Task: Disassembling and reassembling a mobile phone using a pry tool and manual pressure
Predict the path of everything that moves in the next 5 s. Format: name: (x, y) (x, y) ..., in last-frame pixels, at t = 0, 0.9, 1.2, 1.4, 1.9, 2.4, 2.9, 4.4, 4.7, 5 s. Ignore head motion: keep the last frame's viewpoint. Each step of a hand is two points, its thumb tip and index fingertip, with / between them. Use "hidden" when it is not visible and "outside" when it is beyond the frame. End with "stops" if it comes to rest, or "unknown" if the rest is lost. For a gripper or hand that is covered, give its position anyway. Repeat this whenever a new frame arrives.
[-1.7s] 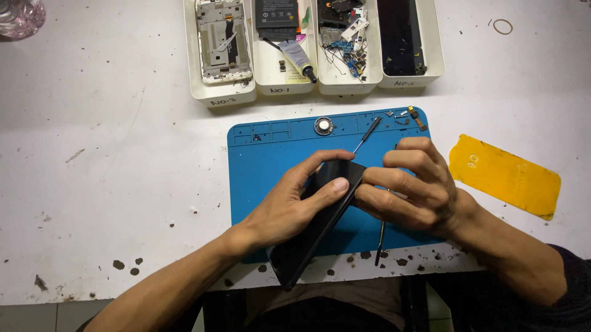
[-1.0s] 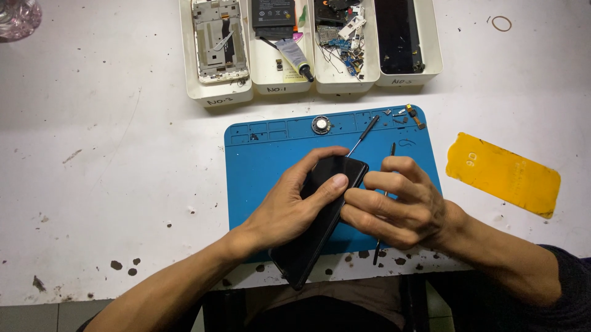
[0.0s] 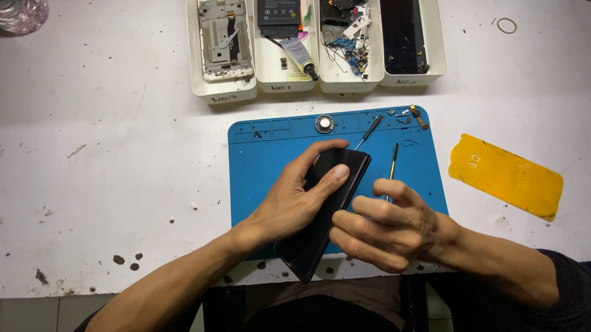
left hand: (343, 169)/(349, 143) (345, 167)/(351, 144) (346, 170)/(354, 147) (345, 167)/(350, 145) (343, 165)/(348, 142) (345, 168)/(349, 142) (353, 175)/(349, 142) (347, 174)/(337, 133) (352, 178)/(343, 141) (352, 179)/(342, 140)
right hand: (340, 229)/(337, 230) (333, 257)/(325, 248) (328, 260)/(326, 250) (326, 256)/(324, 250) (329, 284)/(319, 268) (329, 280)/(321, 267) (334, 279)/(325, 269) (336, 282)/(325, 270) (346, 286)/(329, 274) (342, 286)/(328, 274)

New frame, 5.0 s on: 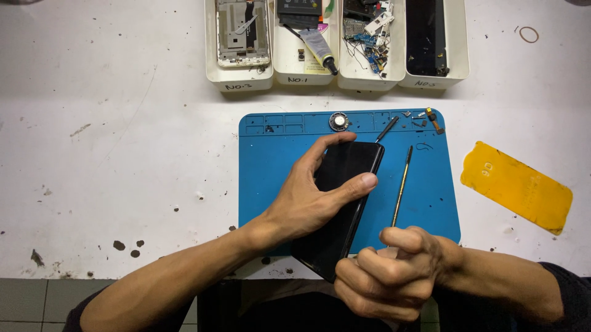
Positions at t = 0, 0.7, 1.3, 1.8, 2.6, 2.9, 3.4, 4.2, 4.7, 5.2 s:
black smartphone: (338, 208) (330, 201) (313, 156) (330, 153) (330, 155) (328, 151) (328, 154) (327, 156) (321, 153) (323, 152)
small black-handled screwdriver: (383, 134) (383, 134) (383, 134) (383, 134) (393, 130) (375, 125) (360, 121) stops
left hand: (371, 180)/(359, 139) (359, 169)/(356, 132) (311, 141)/(269, 88) (316, 151)/(276, 108) (305, 149)/(321, 146) (310, 145)/(323, 144) (310, 148)/(323, 146) (307, 152)/(321, 150) (291, 150)/(302, 132) (271, 159)/(270, 155)
right hand: (355, 288)/(339, 275) (341, 243)/(334, 238) (346, 219)/(330, 168) (370, 196)/(353, 157) (393, 150)/(366, 130) (387, 147)/(362, 132) (376, 165)/(381, 127) (380, 160)/(384, 137) (382, 154)/(379, 140) (381, 154)/(377, 140)

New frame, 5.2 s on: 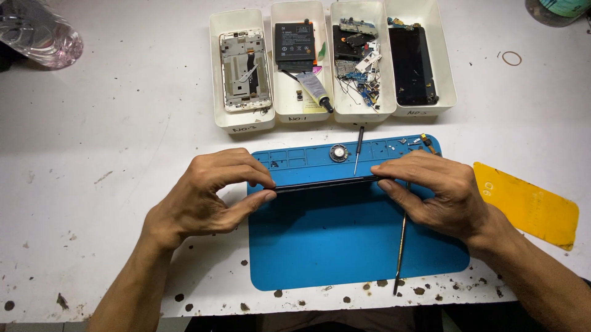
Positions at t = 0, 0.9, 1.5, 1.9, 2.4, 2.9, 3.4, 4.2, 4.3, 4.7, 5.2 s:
black smartphone: (324, 186) (331, 184) (325, 203) (325, 205) (326, 205) (324, 205) (321, 207) (313, 209) (313, 210) (319, 208) (335, 205)
left hand: (275, 197)/(275, 193) (271, 174)/(293, 170) (288, 199)/(292, 176) (290, 202)/(291, 180) (312, 207)/(318, 181) (302, 238)/(304, 166) (301, 239)/(300, 159) (301, 237)/(288, 143) (302, 241)/(286, 143) (298, 242)/(289, 142) (307, 237)/(305, 159)
right hand: (380, 184)/(374, 171) (395, 164)/(385, 152) (374, 178)/(363, 170) (369, 180)/(363, 171) (351, 205)/(351, 180) (367, 216)/(358, 176) (359, 220)/(339, 184) (293, 240)/(279, 189) (292, 246)/(277, 189) (338, 243)/(319, 168) (356, 236)/(345, 156)

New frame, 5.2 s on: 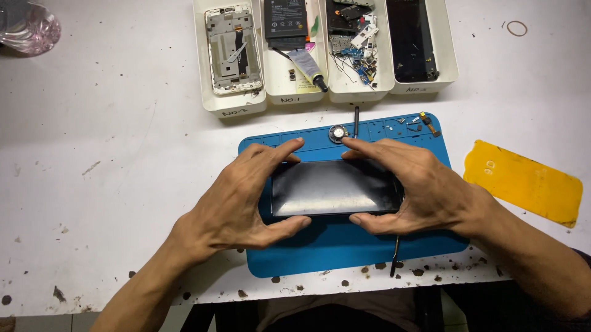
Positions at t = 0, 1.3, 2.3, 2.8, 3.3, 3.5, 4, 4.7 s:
black smartphone: (334, 188) (348, 202) (300, 155) (300, 155) (302, 158) (308, 163) (325, 171) (325, 170)
left hand: (305, 222)/(301, 140) (333, 231)/(344, 161) (287, 153)/(304, 152) (283, 148)/(305, 155) (286, 147)/(301, 151) (311, 170)/(299, 131) (300, 173)/(315, 141) (302, 174)/(313, 141)
right hand: (356, 219)/(343, 136) (361, 195)/(346, 108) (339, 215)/(329, 177) (332, 210)/(331, 185) (334, 212)/(333, 189) (328, 229)/(348, 171) (357, 186)/(343, 175) (349, 193)/(342, 174)

